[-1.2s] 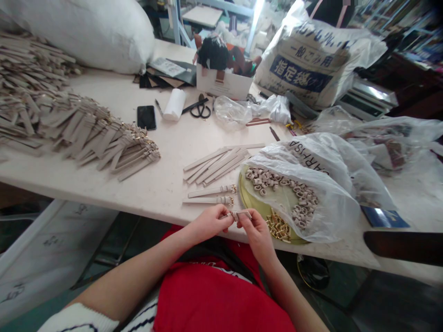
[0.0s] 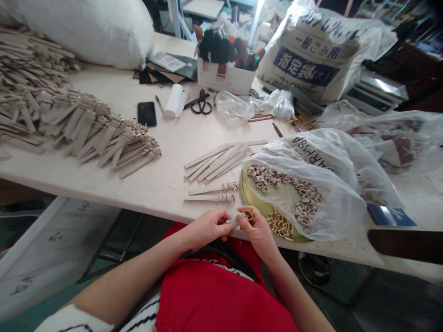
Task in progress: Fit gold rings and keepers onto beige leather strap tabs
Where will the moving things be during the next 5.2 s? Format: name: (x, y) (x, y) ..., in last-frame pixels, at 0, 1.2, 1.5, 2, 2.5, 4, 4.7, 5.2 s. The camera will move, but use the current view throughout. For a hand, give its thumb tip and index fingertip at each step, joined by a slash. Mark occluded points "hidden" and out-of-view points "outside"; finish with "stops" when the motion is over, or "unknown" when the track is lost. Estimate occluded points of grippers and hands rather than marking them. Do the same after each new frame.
beige leather strap with gold ring: (235, 220) (232, 232) (233, 238) (229, 232) (231, 231) (227, 196) (157, 153) hidden
pair of beige straps with gold rings: (212, 195) (212, 195) (212, 195) (212, 195) (212, 195) (228, 189) (156, 149) hidden
left hand: (235, 228)/(232, 230) (233, 234)/(232, 237) (233, 240)/(233, 240) (229, 234)/(226, 236) (233, 234)/(225, 242) (224, 204)/(222, 198) (152, 153)/(155, 146) (196, 165)/(197, 157)
right hand: (238, 216)/(240, 212) (236, 233)/(234, 231) (237, 238)/(233, 238) (234, 231)/(232, 232) (236, 231)/(231, 229) (240, 201)/(243, 191) (235, 216)/(233, 209) (237, 213)/(233, 208)

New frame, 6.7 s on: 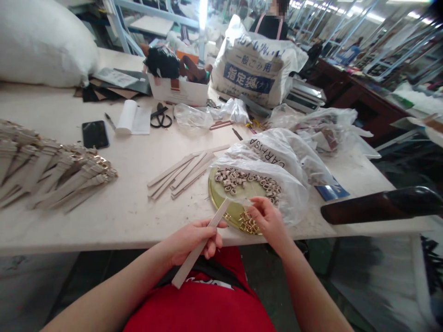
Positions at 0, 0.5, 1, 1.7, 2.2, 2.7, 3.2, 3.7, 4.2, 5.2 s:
beige leather strap: (202, 243) (197, 245) (200, 247) (195, 245) (197, 242) (197, 243) (195, 242) (216, 217) (213, 236) (205, 225)
beige keeper loop: hidden hidden hidden hidden hidden hidden hidden (231, 201) (223, 232) hidden
left hand: (220, 232)/(226, 228) (210, 230)/(222, 224) (213, 222)/(222, 226) (213, 226)/(218, 226) (214, 224)/(217, 229) (211, 225)/(217, 225) (211, 226)/(214, 229) (218, 216)/(218, 227) (213, 238)/(211, 248) (204, 229)/(204, 236)
right hand: (250, 211)/(251, 206) (287, 205)/(284, 201) (274, 208)/(271, 203) (263, 189)/(261, 189) (252, 189)/(256, 190) (255, 190)/(259, 191) (258, 191)/(261, 193) (234, 204)/(234, 200) (222, 233)/(220, 227) (228, 218)/(229, 219)

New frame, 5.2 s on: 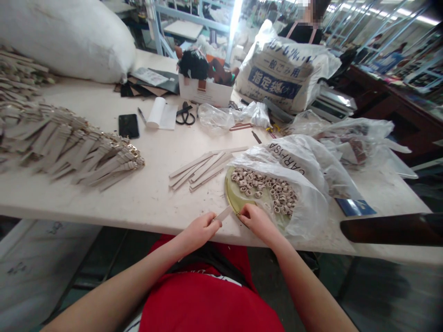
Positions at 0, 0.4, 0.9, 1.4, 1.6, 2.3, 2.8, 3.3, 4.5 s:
beige leather strap: (220, 218) (217, 214) (214, 214) (221, 216) (224, 216) (221, 218) (223, 221) (222, 220) (230, 204)
gold ring: (239, 215) (228, 211) (227, 219) (227, 211) (219, 219) (217, 218) (219, 223) (218, 221) hidden
left hand: (220, 222)/(219, 228) (230, 216)/(227, 220) (227, 218)/(222, 221) (221, 221)/(220, 228) (223, 222)/(223, 227) (221, 223)/(219, 229) (220, 224)/(217, 230) (223, 224)/(215, 230) (230, 206)/(231, 212)
right hand: (241, 216)/(242, 217) (232, 213)/(232, 213) (223, 224)/(222, 217) (230, 212)/(229, 207) (225, 218)/(224, 217) (225, 217)/(224, 220) (223, 222)/(221, 222) (222, 222)/(225, 222) (265, 196)/(262, 193)

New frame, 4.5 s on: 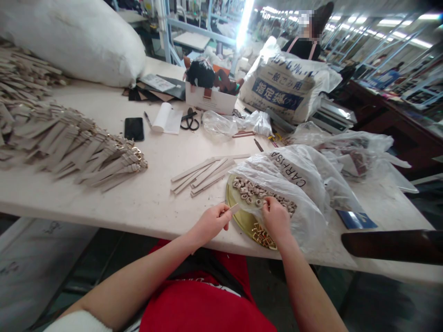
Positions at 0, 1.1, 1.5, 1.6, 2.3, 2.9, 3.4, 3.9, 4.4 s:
beige leather strap: (231, 211) (230, 223) (225, 222) (227, 226) (223, 232) (220, 236) (217, 251) (218, 286) (222, 317)
gold ring: hidden hidden hidden hidden hidden (232, 230) (232, 251) (232, 288) (241, 326)
beige keeper loop: (264, 201) (233, 223) (225, 223) (227, 227) hidden hidden hidden hidden hidden
left hand: (232, 213)/(232, 220) (231, 224)/(229, 233) (225, 229)/(228, 221) (227, 231)/(228, 222) (223, 240)/(217, 238) (221, 244)/(216, 242) (218, 257)/(214, 257) (223, 298)/(214, 293) outside/(224, 330)
right hand: (266, 205)/(264, 201) (237, 222)/(235, 219) (234, 224)/(227, 222) (240, 220)/(229, 226) (233, 226)/(230, 230) (224, 231)/(226, 224) (218, 251)/(222, 253) (219, 288)/(222, 290) (234, 322)/(229, 319)

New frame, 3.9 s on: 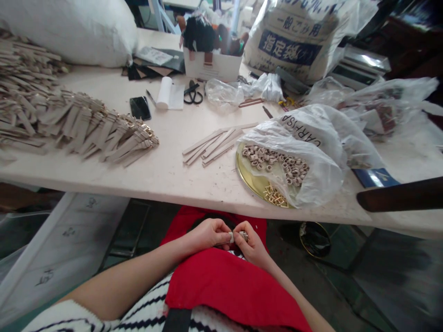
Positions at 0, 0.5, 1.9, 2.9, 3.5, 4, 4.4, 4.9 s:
beige leather strap: (233, 237) (241, 261) (235, 214) (203, 176) stops
beige leather strap: hidden hidden hidden (221, 142) (223, 201) (227, 199) (229, 187) (209, 189)
gold ring: (245, 235) (256, 262) (246, 213) (225, 175) stops
left hand: (238, 237)/(230, 238) (255, 268)/(240, 263) (236, 215)/(230, 219) (233, 141)/(228, 146) (241, 188)/(245, 190) (242, 184)/(246, 188) (240, 177)/(241, 184) (216, 176)/(220, 178)
right hand: (234, 234)/(236, 236) (249, 257)/(244, 257) (246, 215)/(243, 214) (248, 181)/(243, 176) (264, 166)/(263, 169) (265, 165)/(261, 163) (264, 167)/(262, 169) (238, 177)/(234, 176)

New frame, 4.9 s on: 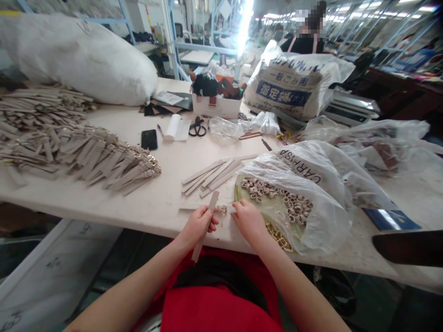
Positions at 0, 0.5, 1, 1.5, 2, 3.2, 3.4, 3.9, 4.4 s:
beige leather strap: (206, 225) (223, 234) (232, 228) (231, 233) (235, 225) (238, 230) (242, 224) (234, 221) (240, 229)
beige keeper loop: hidden (246, 215) (248, 219) (245, 229) hidden hidden hidden hidden hidden
gold ring: hidden hidden hidden hidden hidden (270, 216) (264, 216) (248, 223) (241, 224)
left hand: (214, 211)/(218, 213) (230, 228)/(231, 236) (232, 231)/(233, 240) (228, 237)/(225, 247) (235, 224)/(236, 224) (239, 232)/(237, 244) (246, 227)/(244, 237) (239, 226)/(237, 233) (243, 236)/(243, 237)
right hand: (237, 212)/(233, 211) (248, 215)/(246, 212) (250, 218)/(249, 215) (245, 230)/(241, 227) (229, 232)/(230, 228) (275, 223)/(273, 224) (265, 222)/(263, 222) (252, 222)/(249, 219) (247, 226)/(243, 223)

